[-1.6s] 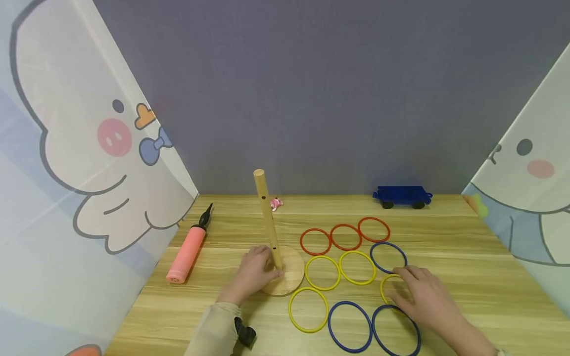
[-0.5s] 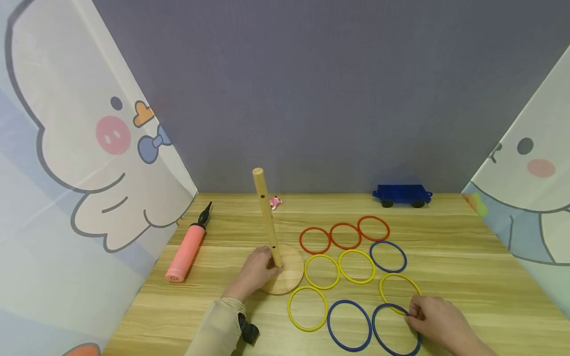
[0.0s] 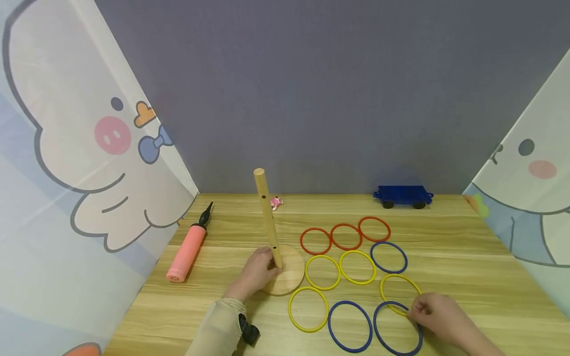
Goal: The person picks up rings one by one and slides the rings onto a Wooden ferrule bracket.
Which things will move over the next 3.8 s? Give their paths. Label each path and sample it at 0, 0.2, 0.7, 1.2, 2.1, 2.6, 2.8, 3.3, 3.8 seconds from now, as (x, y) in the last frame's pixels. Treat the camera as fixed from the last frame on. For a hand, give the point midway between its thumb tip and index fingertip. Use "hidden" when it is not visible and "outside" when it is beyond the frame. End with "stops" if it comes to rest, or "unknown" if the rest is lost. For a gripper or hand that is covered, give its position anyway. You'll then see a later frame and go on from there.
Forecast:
blue plastic ring: (398, 328) (398, 322) (385, 301) (366, 280) (342, 251) (332, 237) (326, 231) (310, 218) (301, 198)
right hand: (419, 325) (416, 319) (404, 298) (386, 277) (363, 243) (354, 227) (348, 221) (331, 207) (324, 188)

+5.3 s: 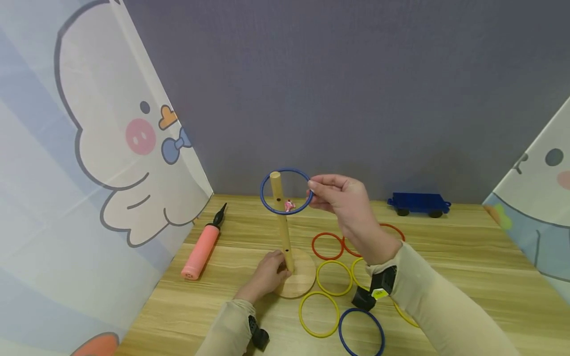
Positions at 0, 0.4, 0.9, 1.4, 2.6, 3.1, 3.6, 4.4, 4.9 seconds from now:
blue plastic ring: (286, 192) (291, 209) (292, 228) (294, 247) (298, 263) (298, 267) (295, 271) stops
right hand: (311, 184) (313, 202) (312, 222) (312, 243) (314, 259) (313, 263) (308, 266) (307, 267) (326, 277)

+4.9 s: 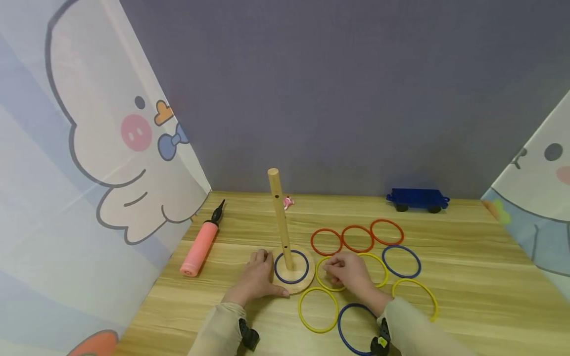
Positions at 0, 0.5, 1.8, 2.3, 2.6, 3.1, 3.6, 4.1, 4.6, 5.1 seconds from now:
blue plastic ring: (360, 329) (360, 329) (363, 328) (361, 319) (358, 311) (351, 300) (346, 287) (339, 270) (331, 253) (320, 236)
right hand: (325, 273) (357, 297) (379, 324) (376, 317) (373, 309) (367, 296) (362, 281) (356, 262) (348, 245) (338, 227)

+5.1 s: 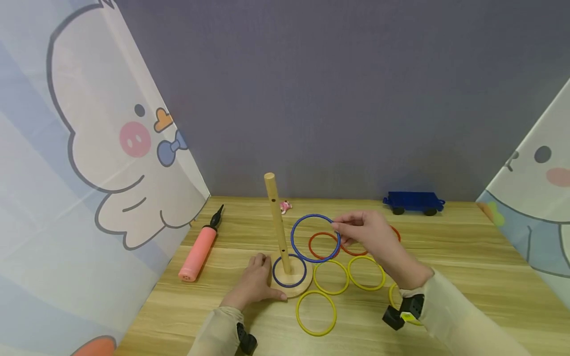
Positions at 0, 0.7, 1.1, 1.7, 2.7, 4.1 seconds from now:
blue plastic ring: (315, 238) (301, 212) (290, 195) (279, 191) (289, 235) (291, 268)
right hand: (334, 229) (321, 201) (313, 185) (302, 184) (307, 231) (305, 266)

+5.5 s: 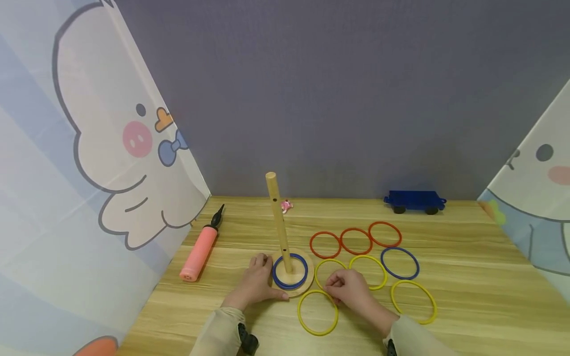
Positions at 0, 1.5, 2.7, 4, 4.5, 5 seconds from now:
yellow plastic ring: (318, 312) (327, 320) (321, 282) (301, 235) (298, 213) (285, 195)
right hand: (325, 296) (339, 315) (336, 276) (321, 227) (319, 202) (309, 187)

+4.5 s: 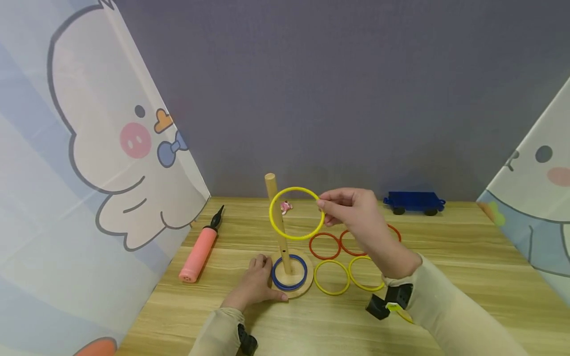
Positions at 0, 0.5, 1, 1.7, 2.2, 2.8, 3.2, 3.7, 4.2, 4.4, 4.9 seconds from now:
yellow plastic ring: (297, 214) (283, 196) (282, 197) (286, 217) (291, 236) (289, 258) (289, 268) stops
right hand: (318, 203) (307, 188) (304, 188) (307, 209) (308, 231) (305, 254) (304, 264) (305, 269) (318, 269) (333, 271) (368, 284)

